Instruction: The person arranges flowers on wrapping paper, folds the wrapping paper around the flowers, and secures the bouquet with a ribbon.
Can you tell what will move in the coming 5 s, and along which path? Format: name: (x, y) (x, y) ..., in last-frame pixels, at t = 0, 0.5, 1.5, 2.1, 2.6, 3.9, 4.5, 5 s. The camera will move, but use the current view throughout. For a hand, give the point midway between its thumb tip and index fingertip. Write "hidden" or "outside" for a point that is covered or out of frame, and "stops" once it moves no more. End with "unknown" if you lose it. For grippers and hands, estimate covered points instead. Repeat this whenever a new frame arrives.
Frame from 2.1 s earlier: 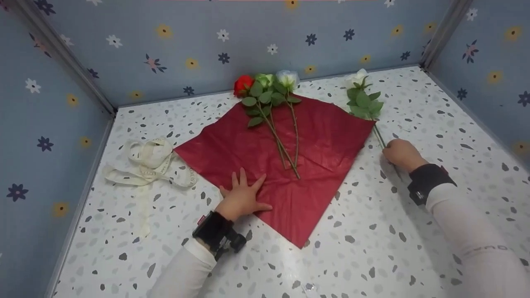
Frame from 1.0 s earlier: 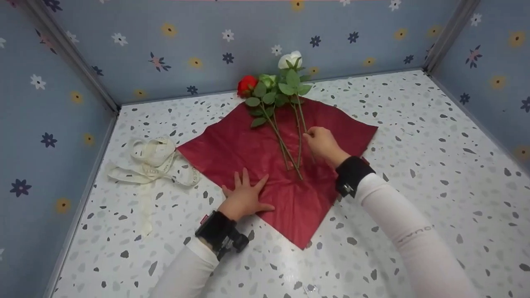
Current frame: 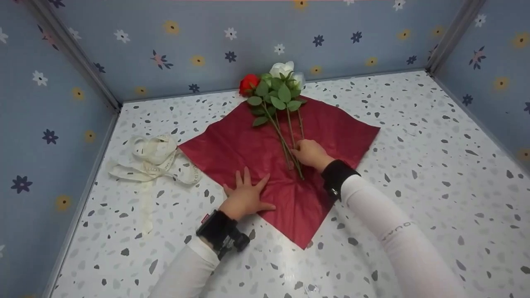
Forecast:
dark red wrapping paper: (280, 162) (280, 162) (280, 162) (280, 162) (282, 162) (281, 147) stops
right hand: (288, 149) (288, 149) (330, 178) (328, 182) (324, 185) (330, 170) (327, 162) (328, 163)

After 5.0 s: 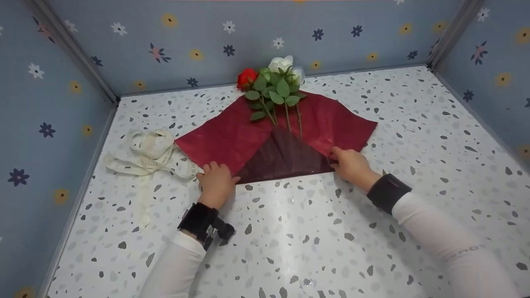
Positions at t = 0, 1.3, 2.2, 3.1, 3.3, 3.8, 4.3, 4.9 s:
left hand: (227, 172) (259, 186) unknown
right hand: (326, 158) (301, 156) (300, 183) (350, 156) (329, 146) (281, 163) stops

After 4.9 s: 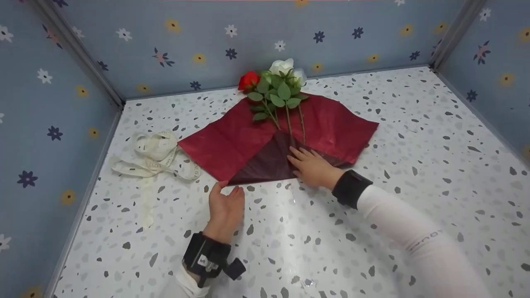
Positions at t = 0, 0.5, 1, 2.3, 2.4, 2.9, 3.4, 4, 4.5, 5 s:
white rose: (285, 89) (285, 89) (285, 89) (285, 89) (285, 89) (285, 89) (285, 89) (283, 73) (282, 80) (281, 81)
dark red wrapping paper: (279, 142) (279, 141) (282, 135) (305, 123) (304, 125) (305, 124) (305, 125) (305, 133) (306, 142) (306, 143)
left hand: (223, 183) (247, 167) (267, 154) (294, 146) (293, 147) (288, 159) (285, 157) (285, 165) (287, 179) (293, 163)
right hand: (284, 161) (282, 162) (281, 165) (290, 172) (293, 167) (280, 154) (285, 156) (286, 164) (288, 177) (287, 183)

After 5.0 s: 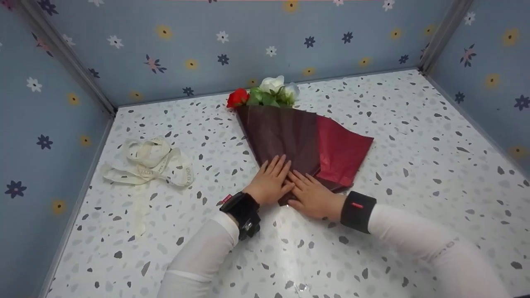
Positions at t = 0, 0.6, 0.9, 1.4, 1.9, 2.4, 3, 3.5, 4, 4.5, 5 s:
white rose: (272, 86) (271, 86) (267, 91) (268, 95) stops
dark red wrapping paper: (298, 147) (299, 150) (297, 158) (299, 161) stops
bunch of red, green and pale blue roses: (260, 97) (260, 98) (256, 105) (257, 107) stops
left hand: (285, 167) (270, 156) (269, 164) (267, 166) (260, 157) unknown
right hand: (280, 188) (277, 192) (277, 201) (277, 208) (278, 213) (278, 213) unknown

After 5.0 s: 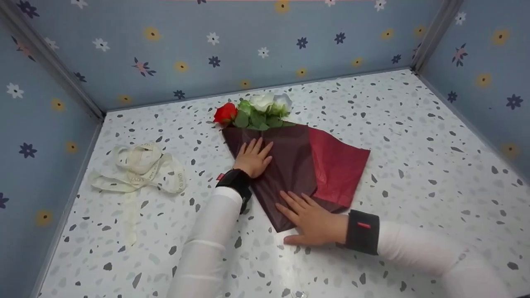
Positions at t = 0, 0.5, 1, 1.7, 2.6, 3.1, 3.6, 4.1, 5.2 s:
dark red wrapping paper: (293, 167) (291, 168) (291, 168) (291, 167) (292, 165) (291, 163) (290, 165) (290, 164) (280, 158)
left hand: (266, 146) (255, 142) (277, 162) (274, 149) (277, 209) (280, 205) unknown

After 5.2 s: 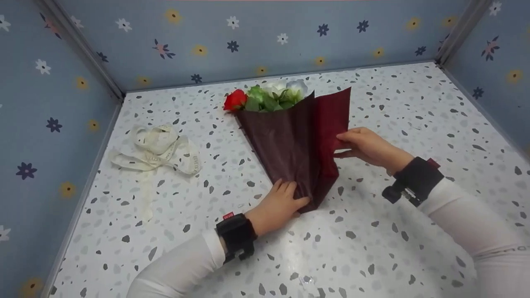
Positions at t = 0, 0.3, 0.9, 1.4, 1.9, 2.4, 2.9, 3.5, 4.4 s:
dark red wrapping paper: (296, 145) (286, 145) (279, 150) (273, 152) (272, 151) (272, 151) (273, 151) (274, 154) (274, 156)
left hand: (300, 203) (299, 203) (295, 208) (294, 208) (306, 209) (307, 215) (306, 216) unknown
right hand: (328, 137) (303, 141) (271, 160) (263, 169) (262, 166) (268, 164) (291, 190) (281, 157) (276, 121)

